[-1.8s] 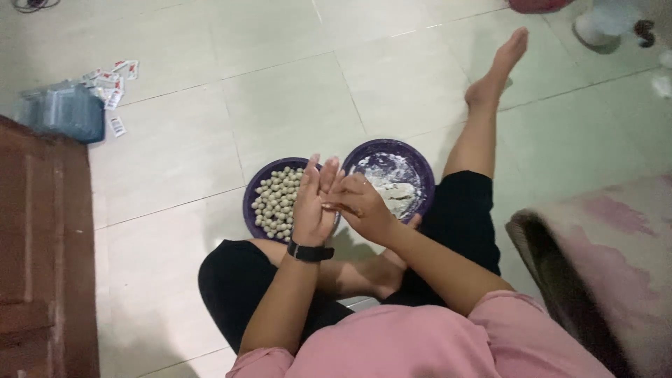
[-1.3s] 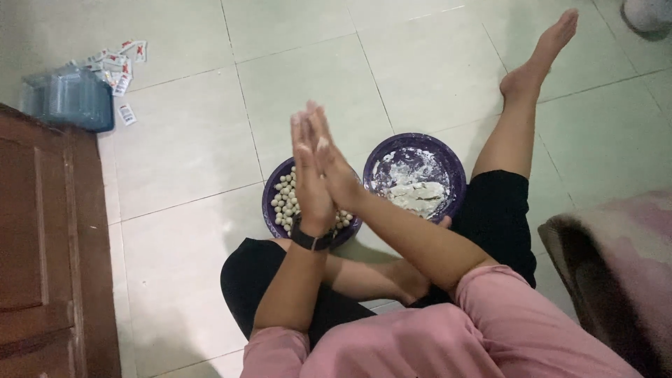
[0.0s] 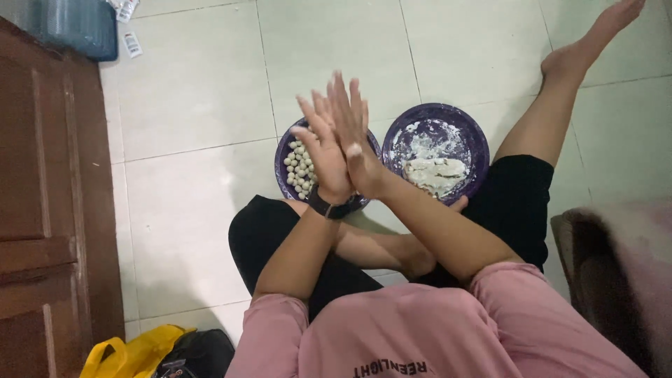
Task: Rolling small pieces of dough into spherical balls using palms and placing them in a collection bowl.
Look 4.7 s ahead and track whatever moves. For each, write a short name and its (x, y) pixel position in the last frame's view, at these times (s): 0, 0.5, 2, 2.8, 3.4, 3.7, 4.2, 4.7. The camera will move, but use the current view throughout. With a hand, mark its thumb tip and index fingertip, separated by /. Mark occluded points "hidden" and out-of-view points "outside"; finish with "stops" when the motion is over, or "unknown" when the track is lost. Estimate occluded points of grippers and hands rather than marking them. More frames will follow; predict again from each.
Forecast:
small dough ball: hidden (371, 154) (371, 168) (378, 154) (376, 157) (373, 156) (374, 155) (372, 164)
left hand: (298, 132)/(306, 93) (329, 163)/(319, 98) (333, 159)/(329, 91) (350, 177)/(335, 96) (333, 173)/(331, 97) (337, 167)/(330, 91) (331, 161)/(335, 90) (329, 168)/(335, 94)
right hand: (359, 137)/(342, 80) (397, 128)/(384, 71) (402, 164)/(386, 89) (408, 125)/(400, 61) (397, 137)/(394, 79) (404, 120)/(403, 59) (402, 137)/(391, 69) (408, 125)/(395, 68)

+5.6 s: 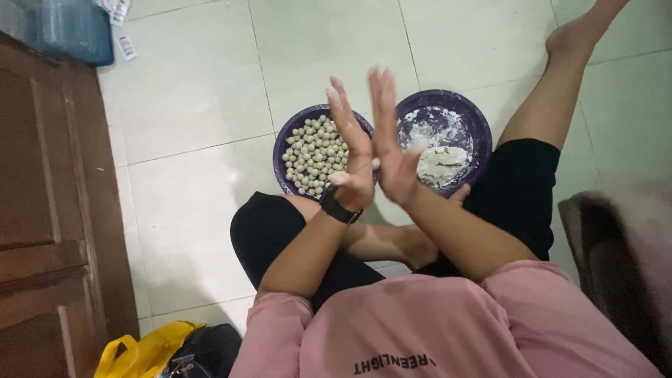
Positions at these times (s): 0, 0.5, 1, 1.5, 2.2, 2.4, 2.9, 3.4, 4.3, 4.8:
small dough ball: (376, 163) (399, 190) (408, 223) (417, 219) (413, 220) (414, 222) (405, 226) (416, 226) (403, 218) (403, 231)
left hand: (337, 184)/(336, 97) (361, 212)/(356, 132) (368, 215)/(363, 141) (376, 233)/(377, 154) (368, 237)/(382, 155) (370, 235)/(380, 153) (361, 226)/(367, 147) (366, 236)/(376, 162) (363, 253)/(369, 167) (362, 245)/(366, 166)
right hand: (408, 148)/(390, 83) (424, 171)/(409, 104) (414, 213)/(428, 136) (446, 202)/(427, 127) (442, 196)/(419, 123) (437, 210)/(414, 136) (419, 225)/(415, 155) (439, 212)/(427, 139) (456, 202)/(420, 131) (426, 222)/(404, 153)

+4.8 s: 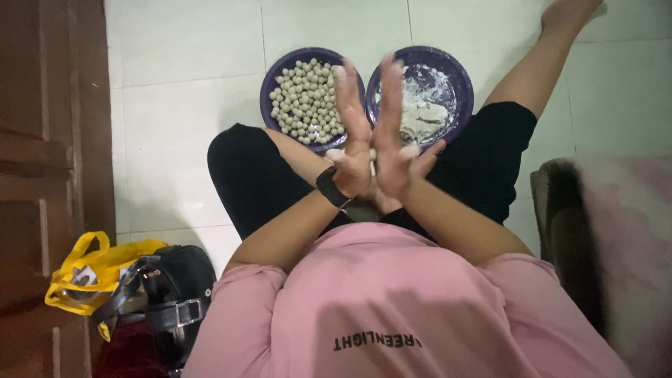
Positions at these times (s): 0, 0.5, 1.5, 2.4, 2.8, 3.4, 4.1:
left hand: (331, 159)/(343, 80) (330, 167)/(342, 86) (327, 155)/(341, 81) (336, 162)/(352, 102) (329, 155)/(347, 83) (322, 139)/(340, 75) (314, 133)/(337, 69)
right hand: (396, 150)/(383, 84) (398, 139)/(381, 79) (405, 138)/(391, 73) (411, 143)/(398, 80) (417, 135)/(411, 84) (409, 150)/(397, 90) (387, 141)/(381, 80)

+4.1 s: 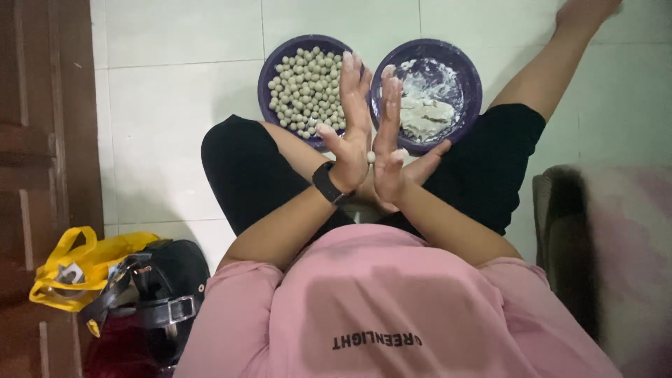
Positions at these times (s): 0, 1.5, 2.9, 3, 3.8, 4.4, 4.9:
left hand: (322, 132)/(348, 61) (297, 89)/(287, 74) (442, 111)/(437, 108) (441, 109)/(438, 109) (441, 107)/(442, 102) (455, 113)/(445, 110) (441, 105)/(446, 105)
right hand: (400, 143)/(397, 76) (360, 80)/(363, 65) (453, 116)/(455, 117) (453, 115)/(454, 117) (454, 109)/(456, 102) (453, 120)/(458, 106) (457, 119)/(455, 101)

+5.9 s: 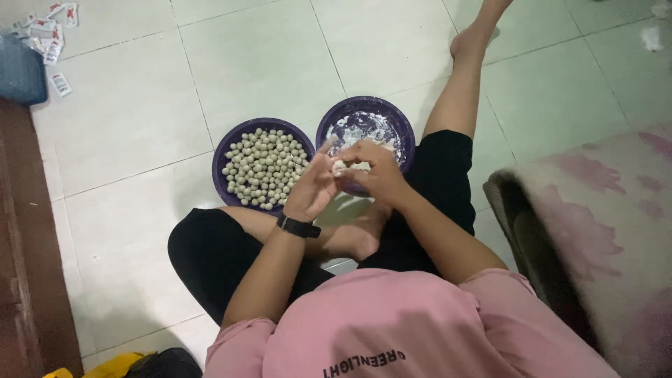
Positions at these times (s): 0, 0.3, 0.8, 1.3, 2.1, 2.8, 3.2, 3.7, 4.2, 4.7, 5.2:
small dough ball: (339, 166) (300, 163) (296, 158) (293, 152) (284, 160) (275, 169) (286, 163) (284, 165) (302, 175) (307, 193) (326, 183)
left hand: (324, 155)/(335, 138) (289, 125)/(304, 108) (268, 119)/(273, 97) (248, 144)/(261, 99) (228, 165)/(227, 94) (232, 171)/(239, 98) (239, 173)/(238, 103) (243, 167)/(236, 100) (253, 182)/(251, 110) (264, 178)/(264, 113) (278, 183)/(278, 118)
right hand: (338, 177)/(340, 163) (300, 170)/(293, 149) (273, 126)/(266, 88) (301, 98)/(285, 60) (284, 162)/(249, 102) (299, 172)/(271, 103) (311, 149)/(297, 84) (313, 158)/(292, 86) (324, 166)/(296, 91) (333, 189)/(307, 116) (346, 165)/(331, 92)

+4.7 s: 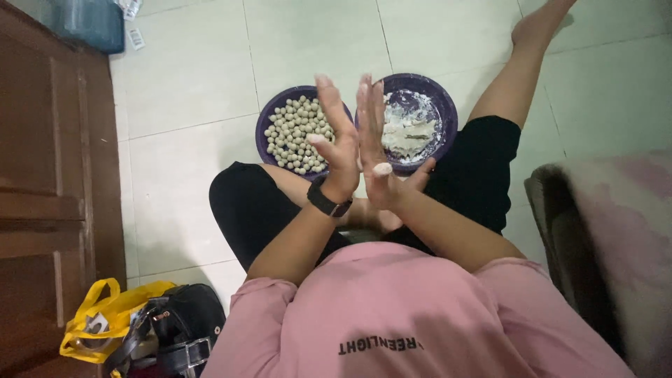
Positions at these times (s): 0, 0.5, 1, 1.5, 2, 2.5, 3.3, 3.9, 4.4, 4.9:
small dough ball: (360, 164) (381, 157) (373, 162) (365, 164) (380, 165) (368, 171) (380, 151) (379, 150) (357, 164) (371, 153)
left hand: (321, 143)/(328, 82) (333, 150)/(340, 89) (326, 152)/(330, 83) (321, 152)/(323, 82) (333, 159)/(336, 95) (327, 152)/(333, 91) (332, 153)/(342, 78) (331, 158)/(344, 84) (312, 148)/(325, 75) (324, 149)/(345, 79)
right hand: (391, 160)/(374, 85) (406, 138)/(403, 63) (399, 156)/(387, 82) (395, 162)/(380, 79) (415, 149)/(401, 66) (399, 185)/(379, 93) (411, 138)/(388, 55) (402, 132)/(384, 57) (389, 139)/(368, 72) (387, 152)/(358, 80)

